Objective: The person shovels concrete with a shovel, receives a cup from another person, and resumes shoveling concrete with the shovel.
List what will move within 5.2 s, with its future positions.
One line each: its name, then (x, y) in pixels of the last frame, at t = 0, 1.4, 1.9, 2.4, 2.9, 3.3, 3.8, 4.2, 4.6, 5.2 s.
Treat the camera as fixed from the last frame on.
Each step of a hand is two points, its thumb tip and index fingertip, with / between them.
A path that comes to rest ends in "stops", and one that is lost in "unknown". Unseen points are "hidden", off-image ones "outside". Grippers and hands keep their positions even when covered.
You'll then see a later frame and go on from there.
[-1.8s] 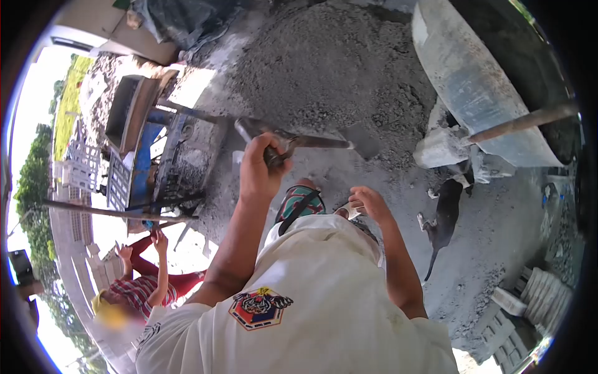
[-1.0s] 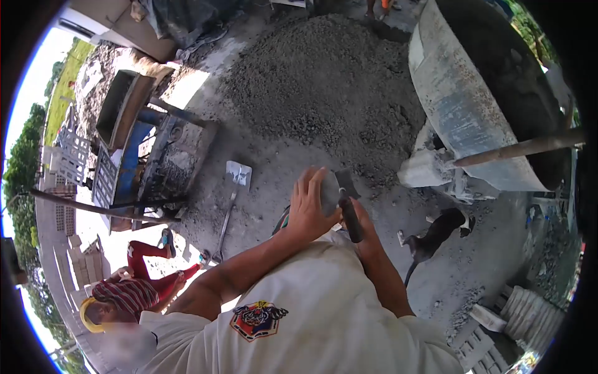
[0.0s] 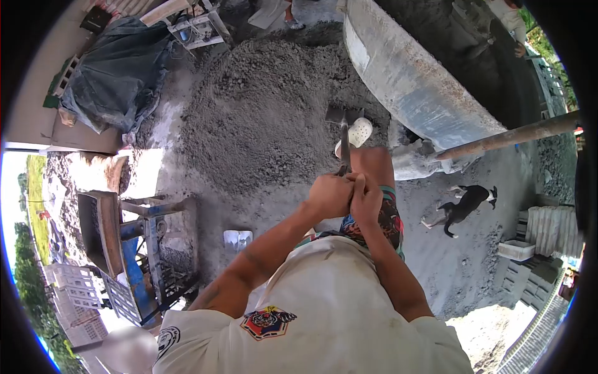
metal shovel with dark D-handle: (345, 145) (371, 175) (375, 161) (346, 178) (334, 153) (333, 92) (389, 223) (392, 220) (339, 122) (331, 71)
left hand: (350, 198)/(348, 192) (368, 229)/(366, 219) (374, 167)/(366, 170) (337, 182)/(332, 187) (342, 151)/(338, 157) (325, 70)/(321, 78) (394, 211)/(394, 216) (394, 200)/(392, 204) (344, 162)/(347, 143) (327, 101)/(323, 97)
right hand: (362, 175)/(353, 177) (373, 214)/(364, 217) (409, 230)/(400, 231) (361, 267)/(351, 265) (389, 259)/(375, 263) (415, 196)/(413, 205) (444, 321)/(442, 312) (434, 303)/(428, 304) (357, 131)/(358, 135) (329, 79)/(329, 79)

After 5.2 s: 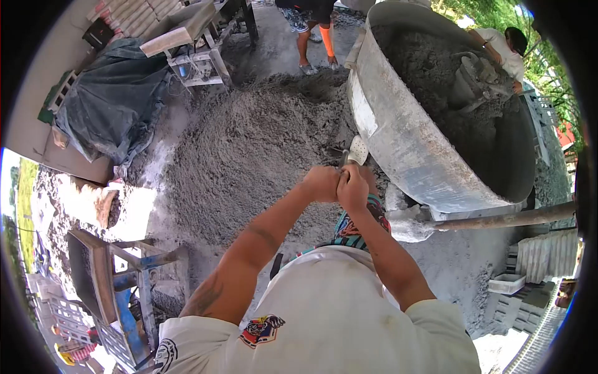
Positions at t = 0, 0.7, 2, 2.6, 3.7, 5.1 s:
metal shovel with dark D-handle: (347, 159) (339, 199) (384, 272) (354, 246) (382, 266) (367, 226)
left hand: (340, 193)/(335, 187) (329, 243)/(332, 237) (385, 296)/(380, 283) (357, 254)/(354, 258) (383, 231)/(380, 240) (360, 266)/(360, 261)
right hand: (345, 171)/(344, 170) (339, 234)/(343, 228) (403, 320)/(397, 324) (378, 336)/(368, 337) (440, 354)/(427, 348) (369, 255)/(364, 250)

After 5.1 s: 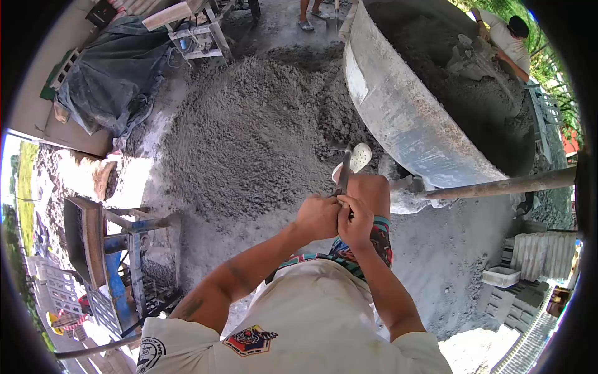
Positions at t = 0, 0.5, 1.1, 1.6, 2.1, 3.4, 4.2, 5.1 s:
metal shovel with dark D-handle: (345, 170) (344, 153) (351, 199) (378, 245) (382, 227) (387, 183) (371, 250) (320, 188)
left hand: (339, 215)/(339, 210) (340, 180)/(339, 177) (344, 256)/(345, 247) (371, 301)/(372, 289) (369, 225)/(362, 231) (362, 130)/(368, 134) (372, 247)/(370, 252) (313, 222)/(311, 218)
right hand: (346, 200)/(341, 194) (351, 163)/(351, 156) (348, 244)/(346, 243) (377, 286)/(371, 286) (405, 294)/(397, 297) (451, 288)/(444, 285) (389, 307)/(391, 313) (318, 210)/(314, 205)

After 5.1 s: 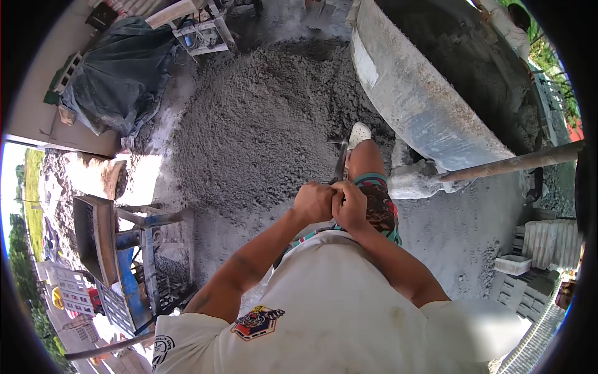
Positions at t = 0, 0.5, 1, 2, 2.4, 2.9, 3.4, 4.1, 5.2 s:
metal shovel with dark D-handle: (340, 166) (345, 163) (352, 194) (376, 207) (370, 197) (363, 115) (399, 260) (362, 143) (339, 97)
left hand: (334, 202)/(332, 198) (345, 195)/(345, 191) (346, 257)/(345, 245) (376, 201)/(374, 210) (375, 195)/(374, 197) (332, 85)/(337, 85) (395, 242)/(393, 242) (376, 174)/(373, 170) (346, 121)/(342, 122)
right hand: (340, 188)/(336, 183) (355, 178)/(356, 167) (352, 240)/(348, 241) (418, 277)/(409, 282) (432, 278)/(418, 284) (444, 214)/(446, 219) (453, 331)/(450, 324) (392, 169)/(388, 182) (355, 109)/(354, 106)

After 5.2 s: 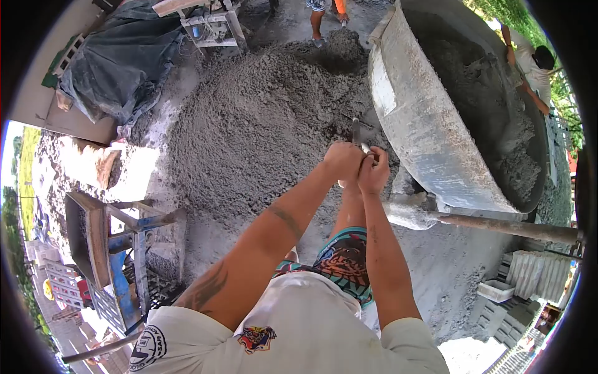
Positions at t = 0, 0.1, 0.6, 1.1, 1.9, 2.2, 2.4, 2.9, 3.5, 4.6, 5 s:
metal shovel with dark D-handle: (357, 138) (356, 143) (350, 187) (375, 237) (363, 219) (357, 232) (358, 231) (402, 180) (398, 305) (418, 218) (402, 186)
left hand: (361, 166)/(356, 165) (357, 175)/(354, 174) (337, 242)/(339, 233) (362, 296)/(363, 287) (362, 209)/(360, 217) (361, 229)/(358, 233) (367, 223)/(364, 229) (378, 124)/(376, 136) (391, 281)/(392, 282) (395, 247)/(392, 240) (375, 211)/(374, 204)
right hand: (372, 155)/(372, 150) (371, 166)/(371, 159) (347, 232)/(342, 233) (374, 277)/(366, 277) (385, 309)/(375, 310) (376, 332)/(364, 332) (393, 335)/(376, 337) (460, 314)/(456, 302) (444, 368)/(442, 365) (405, 235)/(407, 236) (385, 208)/(385, 206)

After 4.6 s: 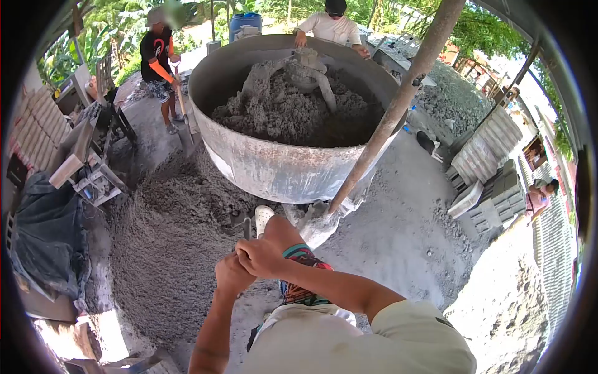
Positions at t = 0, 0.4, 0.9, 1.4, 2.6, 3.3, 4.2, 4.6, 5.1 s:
metal shovel with dark D-handle: (248, 234) (247, 221) (261, 243) (287, 269) (280, 257) (209, 204) (417, 317) (421, 321) hidden
left hand: (255, 265)/(248, 262) (247, 252)/(242, 248) (270, 285)/(264, 280) (307, 324)/(301, 317) (285, 246)/(285, 254) (188, 193)/(192, 201) (494, 240)/(507, 222) (509, 266)/(517, 271) (502, 333)/(496, 333)
right hand: (241, 252)/(246, 251) (241, 245)/(241, 244) (270, 275)/(270, 267) (298, 310)/(299, 312) (352, 314)/(342, 324) (299, 245)/(310, 239) (419, 318)/(414, 322) (425, 321)/(420, 325) (451, 300)/(444, 302)

